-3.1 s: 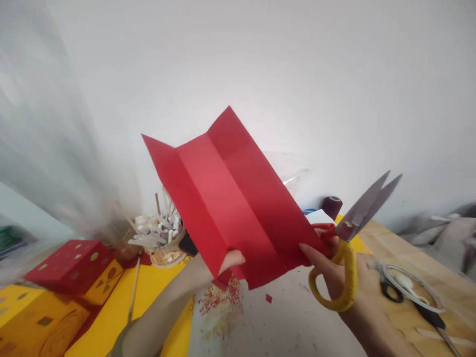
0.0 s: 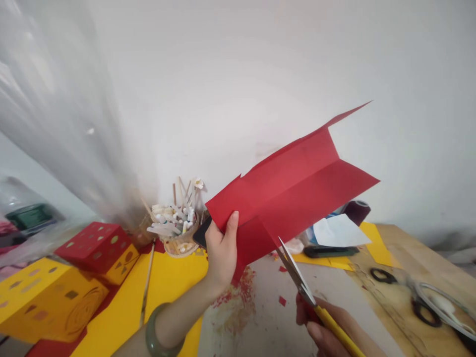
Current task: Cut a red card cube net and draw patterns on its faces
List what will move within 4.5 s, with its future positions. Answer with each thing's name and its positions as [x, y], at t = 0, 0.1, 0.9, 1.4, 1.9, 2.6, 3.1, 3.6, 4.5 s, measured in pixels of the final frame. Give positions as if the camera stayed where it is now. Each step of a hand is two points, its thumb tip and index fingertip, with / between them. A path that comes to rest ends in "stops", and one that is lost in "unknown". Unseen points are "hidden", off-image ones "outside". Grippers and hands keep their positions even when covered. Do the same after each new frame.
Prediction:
creased red card sheet: [286, 193] [289, 196] [295, 198] [297, 199] [307, 198] [321, 201] [326, 200] [337, 199] [352, 209]
red and yellow handled scissors: hidden [312, 302] [311, 297] [312, 297] [311, 298] [311, 296] [313, 298] [320, 298] [322, 297]
rectangular red card offcut: hidden hidden hidden hidden hidden hidden hidden [273, 275] [278, 287]
left hand: [233, 209]/[228, 200] [235, 210]/[229, 202] [240, 216]/[233, 207] [240, 217]/[234, 208] [244, 219]/[237, 209] [252, 223]/[241, 211] [253, 225]/[250, 222] [247, 228]/[248, 224] [260, 233]/[251, 226]

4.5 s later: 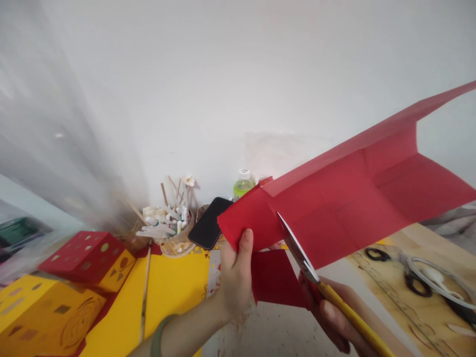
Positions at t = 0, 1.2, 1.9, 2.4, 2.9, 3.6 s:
creased red card sheet: [346, 193] [306, 206] [283, 193] [288, 193] [284, 194] [243, 173]
red and yellow handled scissors: [320, 285] [335, 283] [328, 298] [328, 296] [327, 294] [356, 284]
rectangular red card offcut: [277, 278] [281, 326] stops
left hand: [253, 227]/[246, 220] [228, 231]/[244, 208] [269, 231]/[273, 225] [272, 232]/[275, 229] [270, 232]/[274, 231] [254, 220]/[251, 222]
right hand: [307, 293]/[320, 318] [328, 301]/[344, 312] [331, 316]/[308, 315] [317, 309]/[320, 320] [324, 314]/[332, 322] [324, 282]/[333, 294]

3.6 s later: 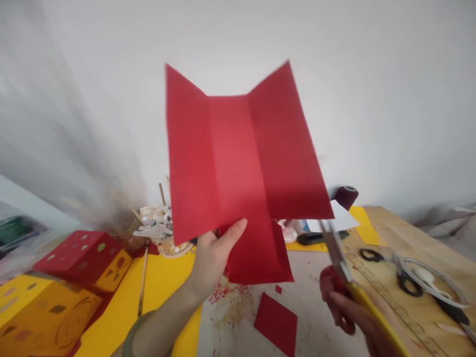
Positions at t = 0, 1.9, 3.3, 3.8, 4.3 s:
creased red card sheet: [239, 174] [299, 152] [313, 259] [288, 166] [241, 169]
red and yellow handled scissors: [348, 282] hidden hidden hidden [321, 266]
left hand: [250, 219]/[247, 221] [248, 224]/[250, 226] [251, 256]/[267, 260] [244, 217]/[245, 220] [236, 215]/[238, 215]

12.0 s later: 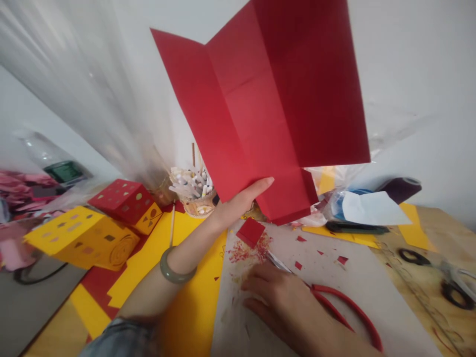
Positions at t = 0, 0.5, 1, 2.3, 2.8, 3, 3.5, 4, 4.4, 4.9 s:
creased red card sheet: [262, 111] [266, 106] [261, 104] [256, 119] [252, 116] stops
small red card scraps: [320, 256] [320, 256] [320, 256] [320, 256] [320, 256] [316, 250] [320, 251] [310, 248] [307, 244] [306, 245]

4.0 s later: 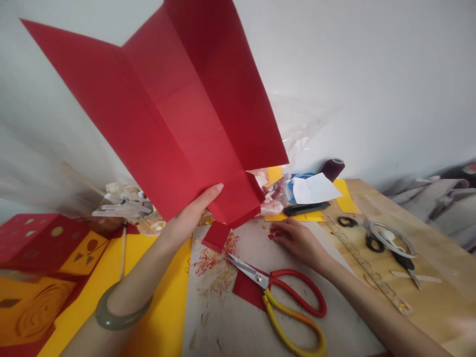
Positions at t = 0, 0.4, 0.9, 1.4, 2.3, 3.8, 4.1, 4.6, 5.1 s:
creased red card sheet: [178, 111] [181, 111] [183, 113] [178, 109] hidden [150, 110] stops
small red card scraps: [273, 234] [269, 232] [269, 233] [267, 232] [286, 212] hidden hidden hidden hidden
right hand: [275, 235]/[268, 228] [271, 235]/[264, 237] [274, 236]/[263, 228] [266, 234]/[264, 234] [288, 204]/[288, 207] [267, 233]/[269, 234] [272, 231]/[274, 237] [274, 234]/[271, 239] [272, 236]/[272, 241]

